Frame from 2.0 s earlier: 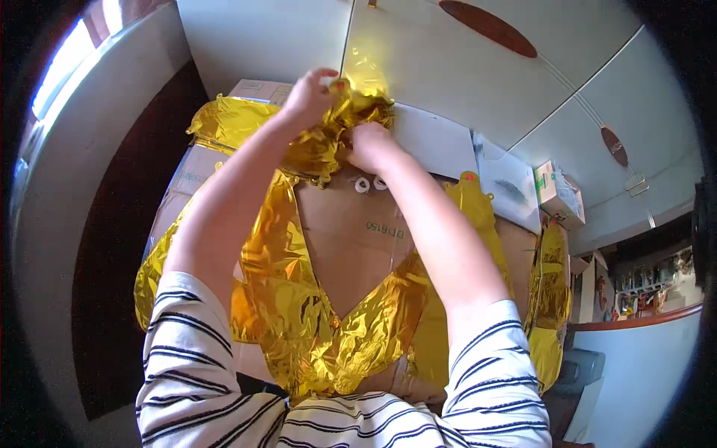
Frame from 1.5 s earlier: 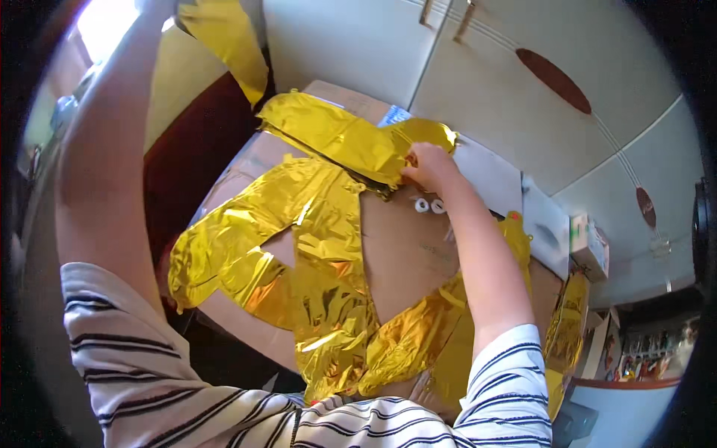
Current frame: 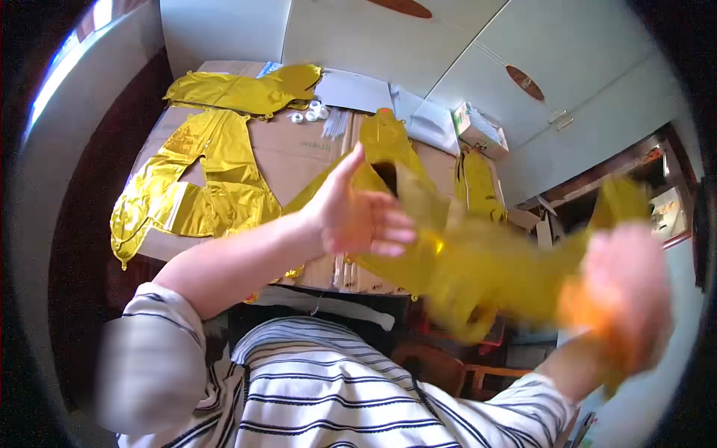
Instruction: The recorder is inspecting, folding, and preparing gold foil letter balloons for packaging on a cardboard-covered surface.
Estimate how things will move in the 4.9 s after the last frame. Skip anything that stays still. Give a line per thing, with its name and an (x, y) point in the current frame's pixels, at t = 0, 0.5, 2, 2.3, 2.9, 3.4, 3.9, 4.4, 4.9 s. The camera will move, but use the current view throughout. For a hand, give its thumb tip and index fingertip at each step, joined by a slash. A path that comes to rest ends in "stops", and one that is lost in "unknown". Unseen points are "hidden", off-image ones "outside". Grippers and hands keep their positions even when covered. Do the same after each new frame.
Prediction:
gold foil letter balloon: (499, 269) (418, 199) (386, 219) (395, 221) (392, 226) (390, 224) (389, 217) stops
left hand: (370, 146)/(416, 203) (407, 122)/(408, 124) (370, 206)/(376, 183) (375, 210)/(387, 187) (358, 253)/(378, 224) (363, 256)/(379, 227) (366, 219)/(376, 193) stops
right hand: (588, 285)/(592, 270) (460, 277)/(461, 267) (402, 292)/(413, 265) (466, 293)/(463, 299) (427, 291)/(414, 298) (431, 279)/(428, 283) (435, 278)/(430, 280) (436, 277)/(432, 279) (434, 273)/(437, 275)

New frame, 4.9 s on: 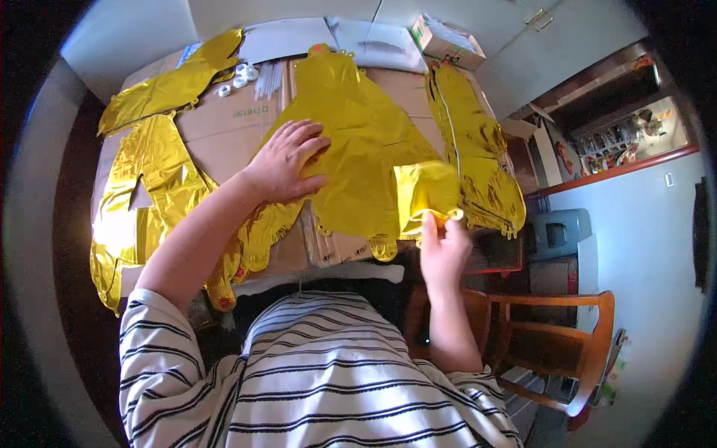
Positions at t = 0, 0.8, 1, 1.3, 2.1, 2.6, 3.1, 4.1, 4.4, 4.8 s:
right hand: (421, 215)/(425, 216) (384, 205)/(383, 188) (376, 208)/(375, 189) (373, 211)/(373, 191) (390, 216)/(384, 200) (402, 261)/(393, 248) (392, 246)/(391, 234) (393, 115)/(401, 93) (379, 119)/(377, 99) (379, 137)/(375, 125)

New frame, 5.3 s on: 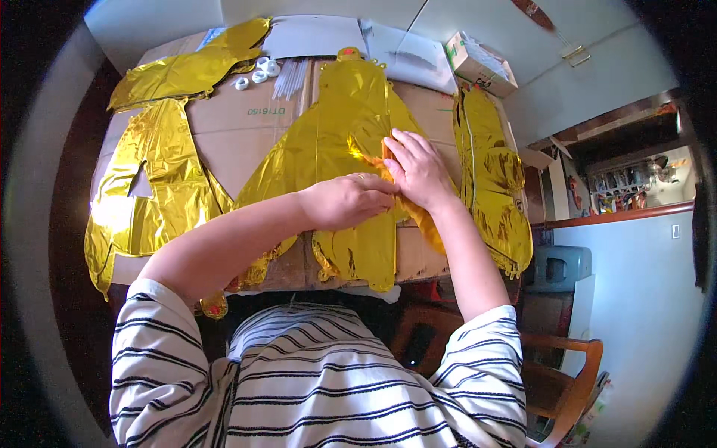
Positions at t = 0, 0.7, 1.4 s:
left hand: (375, 212)/(391, 203) (375, 141)/(386, 128) (378, 138)/(386, 128)
right hand: (389, 160)/(390, 139) (389, 163)/(391, 141) (399, 185)/(397, 172)

